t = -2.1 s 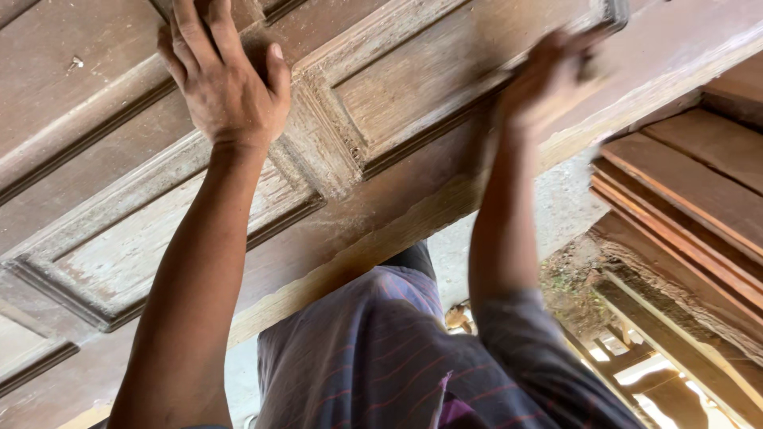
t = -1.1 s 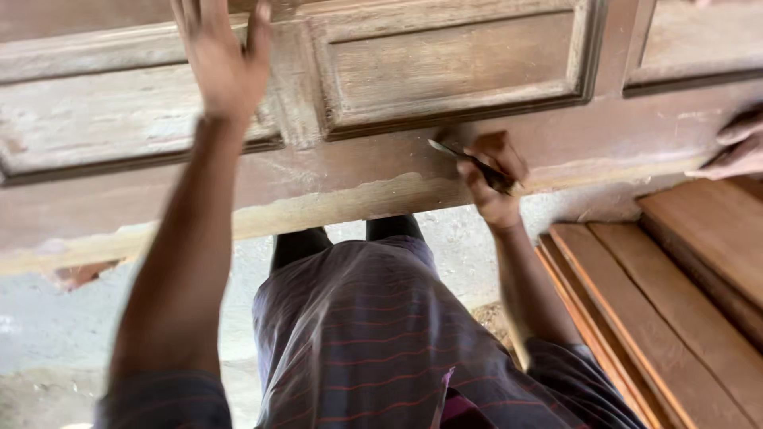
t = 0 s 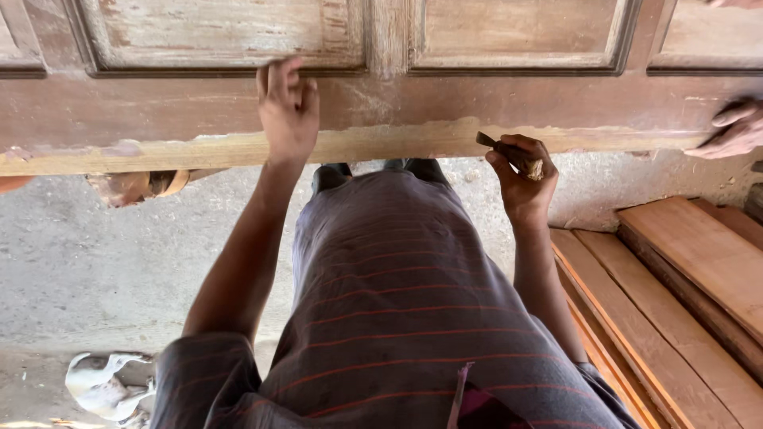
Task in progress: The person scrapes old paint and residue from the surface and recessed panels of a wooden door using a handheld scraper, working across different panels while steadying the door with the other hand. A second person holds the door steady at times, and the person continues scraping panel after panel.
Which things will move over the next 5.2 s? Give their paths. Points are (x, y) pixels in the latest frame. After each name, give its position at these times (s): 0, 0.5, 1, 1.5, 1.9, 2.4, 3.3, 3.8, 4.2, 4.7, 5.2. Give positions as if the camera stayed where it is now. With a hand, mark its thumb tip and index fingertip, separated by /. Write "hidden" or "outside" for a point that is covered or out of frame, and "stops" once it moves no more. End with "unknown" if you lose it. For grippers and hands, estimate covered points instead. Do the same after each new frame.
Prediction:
wooden-handled metal scraper: (513, 155) (604, 103) (635, 92) (637, 70) (600, 78) (628, 67) (493, 85) (501, 71) (451, 95) (473, 78) (618, 66)
left hand: (303, 80)/(298, 62) (313, 40)/outside (322, 37)/(277, 1) (316, 37)/(267, 2) (317, 43)/(273, 3) (315, 46)/(270, 9) (317, 40)/(266, 16) (321, 40)/(276, 8) (319, 35)/(272, 3) (322, 39)/(274, 15) (317, 43)/(278, 19)
right hand: (493, 147)/(508, 132) (580, 96)/(583, 91) (597, 64)/(605, 60) (617, 50)/(597, 53) (621, 44)/(603, 53) (601, 57)/(599, 58) (496, 67)/(492, 70) (493, 63)/(491, 70) (457, 76)/(464, 78) (466, 78)/(468, 79) (585, 51)/(589, 52)

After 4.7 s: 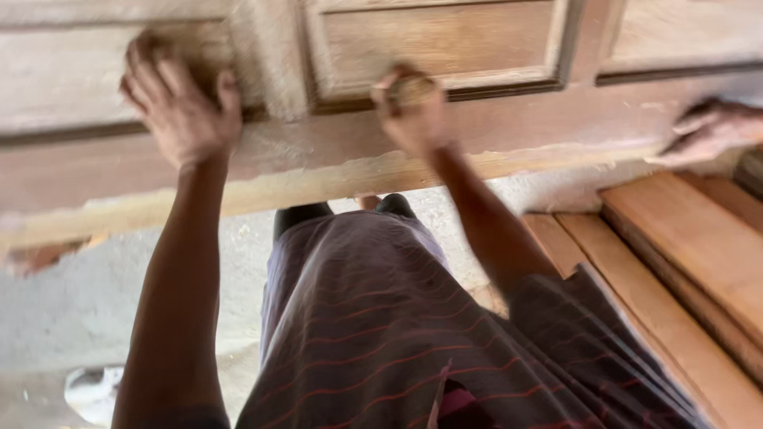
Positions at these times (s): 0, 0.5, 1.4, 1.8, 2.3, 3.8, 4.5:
wooden-handled metal scraper: (409, 91) (568, 70) (490, 66) (580, 57) (538, 73) (573, 77) (556, 88)
right hand: (401, 92)/(405, 92) (531, 53)/(535, 54) (470, 64)/(477, 59) (546, 48)/(545, 52) (535, 56)/(526, 66) (567, 46)/(561, 53) (598, 51)/(553, 63)

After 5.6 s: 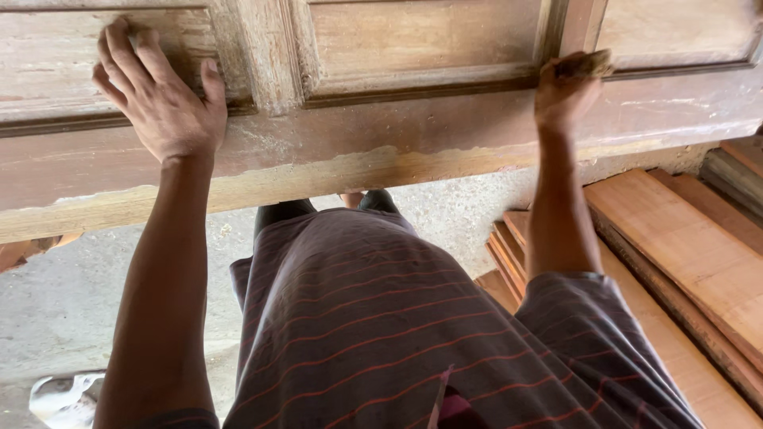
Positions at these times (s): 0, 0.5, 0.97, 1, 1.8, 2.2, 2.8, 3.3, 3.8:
wooden-handled metal scraper: (582, 66) (560, 73) (525, 68) (487, 76) (574, 55) (412, 75) (369, 78) (550, 71) (496, 153)
left hand: (200, 67)/(145, 35) (198, 62)/(144, 34) (200, 68)/(140, 31) (200, 67)/(139, 29) (206, 52)/(132, 23) (213, 50)/(138, 18) (214, 54)/(140, 23) (216, 53)/(144, 16) (214, 44)/(148, 11)
right hand: (546, 49)/(541, 58) (524, 53)/(529, 57) (506, 51)/(501, 50) (491, 53)/(483, 52) (532, 42)/(534, 39) (376, 80)/(382, 74) (405, 57)/(393, 64) (532, 51)/(526, 78) (501, 125)/(499, 145)

